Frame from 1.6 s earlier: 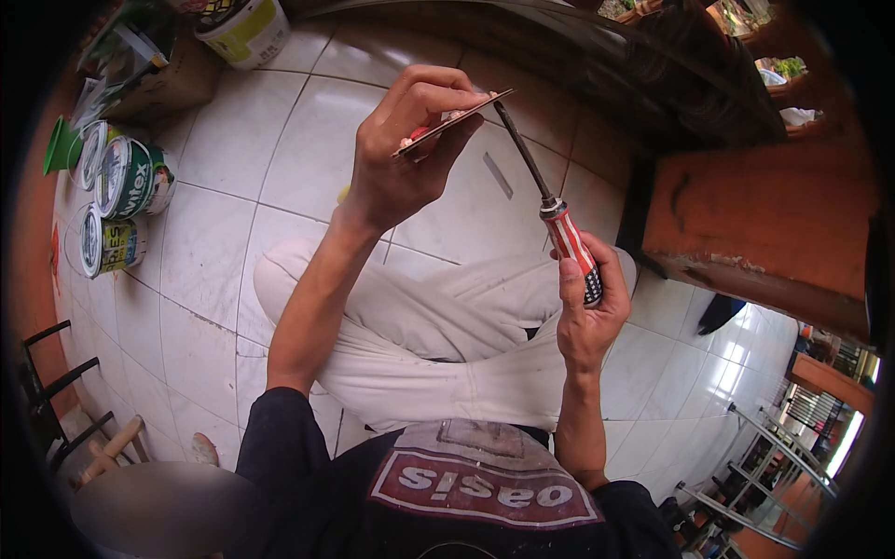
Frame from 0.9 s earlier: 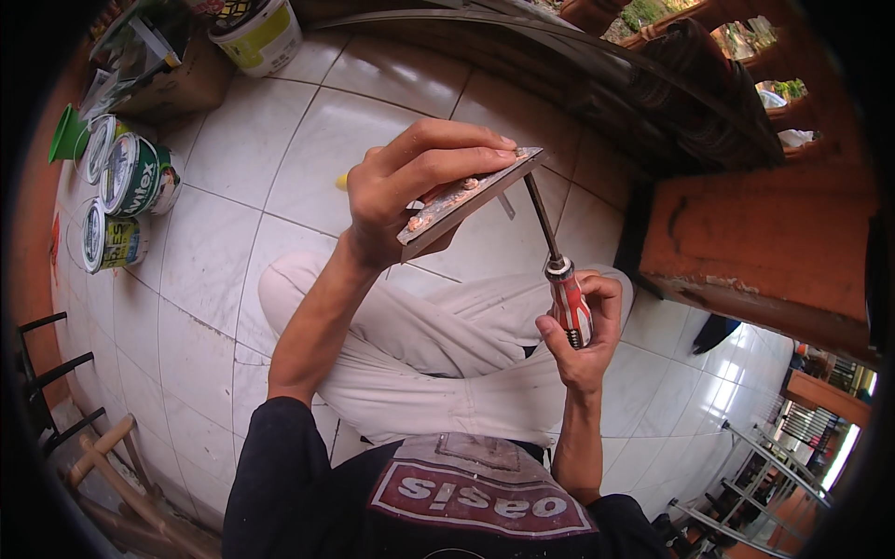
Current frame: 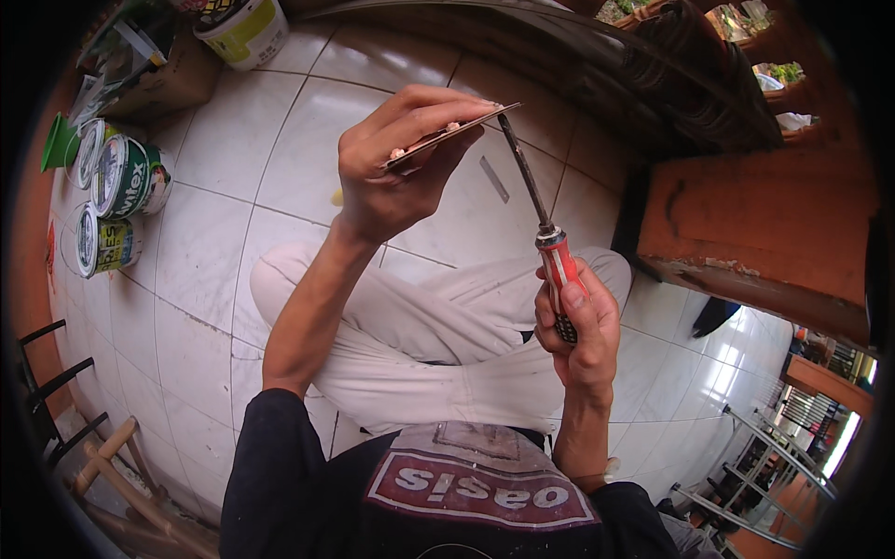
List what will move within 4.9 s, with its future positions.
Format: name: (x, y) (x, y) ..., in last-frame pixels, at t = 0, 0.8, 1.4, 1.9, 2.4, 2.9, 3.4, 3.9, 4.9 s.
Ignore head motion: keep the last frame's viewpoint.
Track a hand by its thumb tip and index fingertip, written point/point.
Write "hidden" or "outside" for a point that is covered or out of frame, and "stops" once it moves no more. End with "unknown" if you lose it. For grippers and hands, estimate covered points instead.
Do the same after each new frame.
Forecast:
long scraper with red, black and yellow handle: (431, 145) (445, 158) (450, 191) (450, 175) (443, 140) (436, 129) (446, 108) (450, 121) (466, 180)
screwdriver with stars-and-stripes handle: (550, 238) (549, 246) (560, 259) (561, 258) (554, 233) (548, 220) (542, 232) (537, 228) (538, 254)
left hand: (474, 132)/(487, 104) (483, 144)/(498, 115) (482, 156)/(498, 132) (486, 154)/(503, 124) (478, 135)/(496, 111) (468, 128)/(485, 104) (466, 127)/(474, 111) (466, 129)/(475, 95) (478, 164)/(471, 143)
right hand: (545, 293)/(549, 265) (541, 286)/(558, 263) (547, 306)/(559, 281) (552, 300)/(557, 272) (551, 280)/(579, 255) (552, 264)/(562, 249) (544, 284)/(567, 245) (536, 277)/(561, 240) (547, 297)/(551, 259)

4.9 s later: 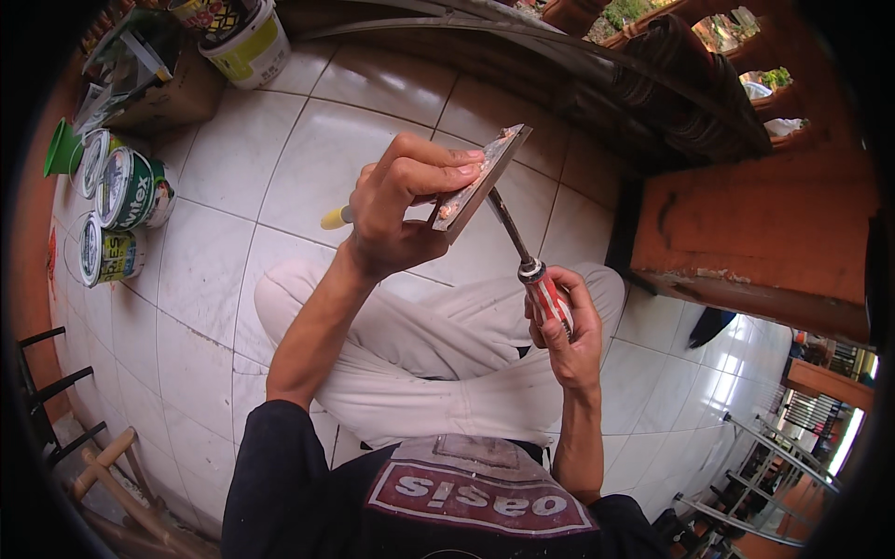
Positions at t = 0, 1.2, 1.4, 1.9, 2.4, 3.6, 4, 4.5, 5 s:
long scraper with red, black and yellow handle: (461, 203) (426, 169) (425, 167) (418, 146) (430, 151) (423, 175) stops
screwdriver with stars-and-stripes handle: (531, 271) (532, 251) (529, 247) (544, 237) (511, 235) (534, 250) stops
left hand: (472, 187)/(466, 168) (465, 157)/(466, 155) (463, 155)/(460, 157) (461, 138)/(458, 129) (460, 144)/(449, 112) (468, 156)/(477, 141) stops
right hand: (540, 312)/(544, 275) (527, 297)/(533, 284) (529, 289)/(522, 286) (537, 287)/(541, 266) (508, 287)/(527, 245) (538, 290)/(553, 266) (531, 287)/(555, 264) (527, 290)/(549, 272) (524, 290)/(540, 274)

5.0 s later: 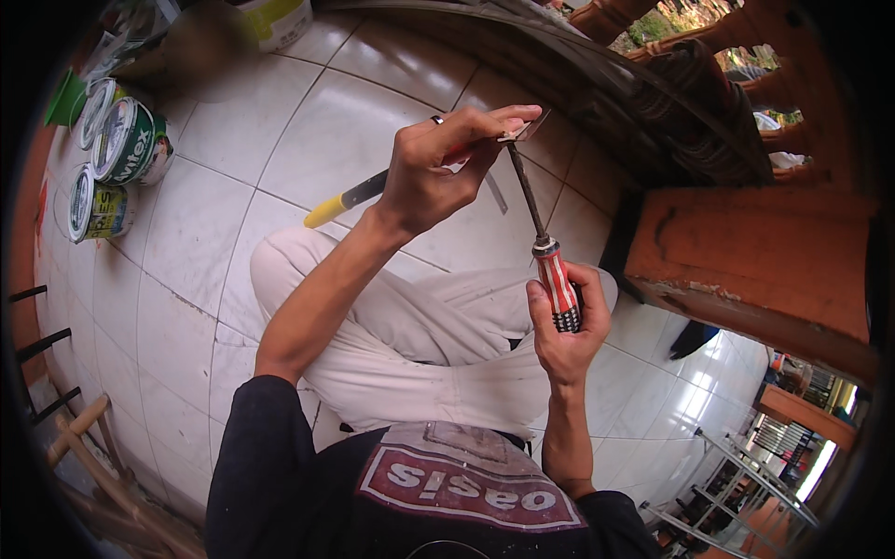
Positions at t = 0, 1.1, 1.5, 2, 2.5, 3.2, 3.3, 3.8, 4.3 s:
long scraper with red, black and yellow handle: (454, 158) (377, 184) (377, 185) (381, 186) (345, 98) stops
screwdriver with stars-and-stripes handle: (545, 249) (544, 250) (539, 251) (534, 254) (478, 217) (467, 224) stops
thin metal scraper blade: (498, 194) (498, 194) (498, 194) (498, 194) (498, 194) (493, 184) (489, 173) (499, 98) hidden
left hand: (498, 141)/(510, 133) (496, 141)/(511, 131) (492, 140)/(508, 127) (499, 142)/(512, 129) (335, 37)/(332, 36) (331, 42)/(330, 42) stops
right hand: (533, 280)/(550, 266) (537, 283)/(543, 268) (560, 276)/(521, 288) (563, 275)/(517, 294) (485, 235)/(492, 225) (503, 205)/(511, 191) (503, 193)/(509, 182) (509, 119)/(514, 118) (511, 114)/(518, 115)

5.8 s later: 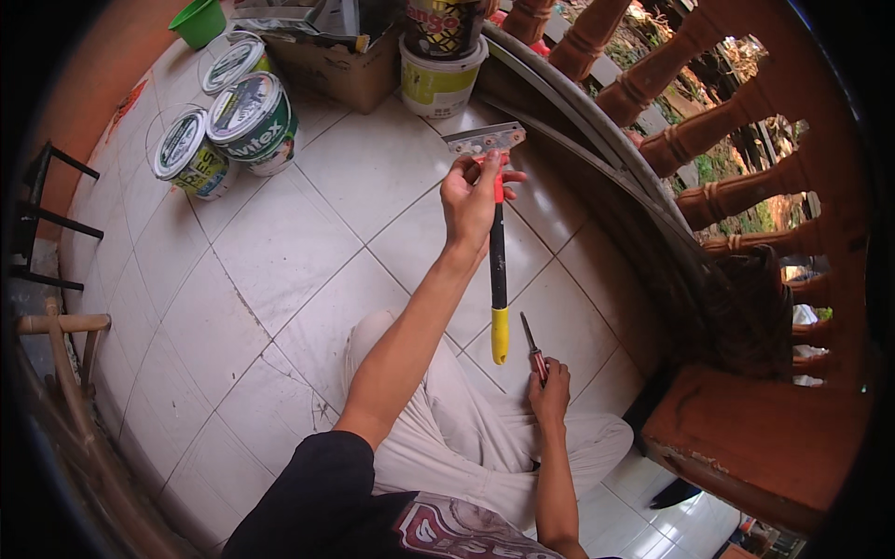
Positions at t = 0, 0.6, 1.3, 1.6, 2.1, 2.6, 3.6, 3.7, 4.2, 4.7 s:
long scraper with red, black and yellow handle: (498, 207) (468, 202) (778, 375) (665, 209) (816, 84) hidden (743, 556) (745, 555) hidden hidden
screwdriver with stars-and-stripes handle: (536, 354) (520, 175) hidden hidden hidden hidden hidden hidden hidden hidden
left hand: (495, 151)/(498, 156) (450, 147)/(455, 152) (516, 99)/(498, 82) (459, 139)/(464, 129) unknown
right hand: (531, 373)/(546, 357) (532, 219)/(538, 208) (814, 305)/(797, 289) (656, 209)/(648, 219) (826, 373)/(777, 368) outside outside outside unknown

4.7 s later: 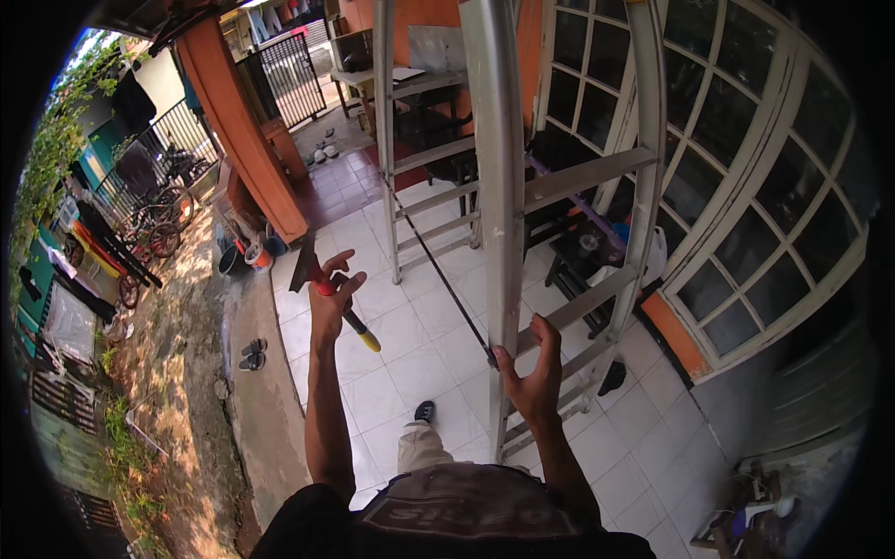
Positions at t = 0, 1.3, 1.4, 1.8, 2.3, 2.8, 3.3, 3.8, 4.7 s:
long scraper with red, black and yellow handle: (333, 296) (367, 127) (366, 140) (389, 239) (608, 440) (743, 494) (778, 496) (786, 496) (530, 376)
aluminium stepladder: (524, 210) (574, 277) (580, 290) (637, 348) (793, 347) (752, 454) (750, 472) (792, 493) (679, 293)
left hand: (362, 277)/(351, 257) (405, 135)/(386, 107) (409, 145)/(384, 114) (453, 238)/(427, 196) (652, 441)/(645, 397) (760, 479)/(776, 462) (790, 487)/(805, 466) (796, 493)/(805, 480) (537, 376)/(536, 377)
right hand: (500, 351)/(539, 320) (601, 406)/(624, 425) (617, 438)/(638, 457) (669, 555)/outside outside unknown

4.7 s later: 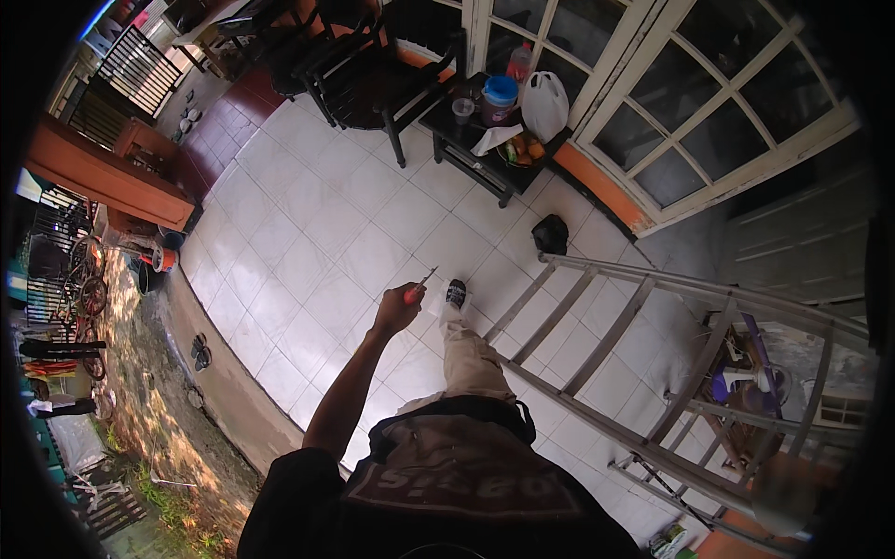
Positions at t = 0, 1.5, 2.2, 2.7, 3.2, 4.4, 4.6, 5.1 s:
long scraper with red, black and yellow handle: (413, 295) (417, 129) (416, 121) (417, 122) (481, 161) (452, 160) (456, 157) (442, 156)
white paper sheet: (495, 138) (495, 138) (495, 138) (497, 138) (499, 143) (489, 164) (488, 160) (479, 130)
left hand: (420, 293)/(422, 292) (426, 128)/(419, 131) (427, 124)/(419, 128) (422, 126)/(423, 125) (489, 164)/(487, 157) (455, 162)/(463, 158) (460, 162)/(466, 158) (448, 161)/(448, 166)
right hand: (602, 458)/(607, 464) (552, 186)/(550, 190) (550, 161)/(554, 168) (517, 134)/(520, 130) (514, 138)/(515, 140) (490, 175)/(491, 189) (490, 169)/(491, 176) (467, 136)/(472, 136)

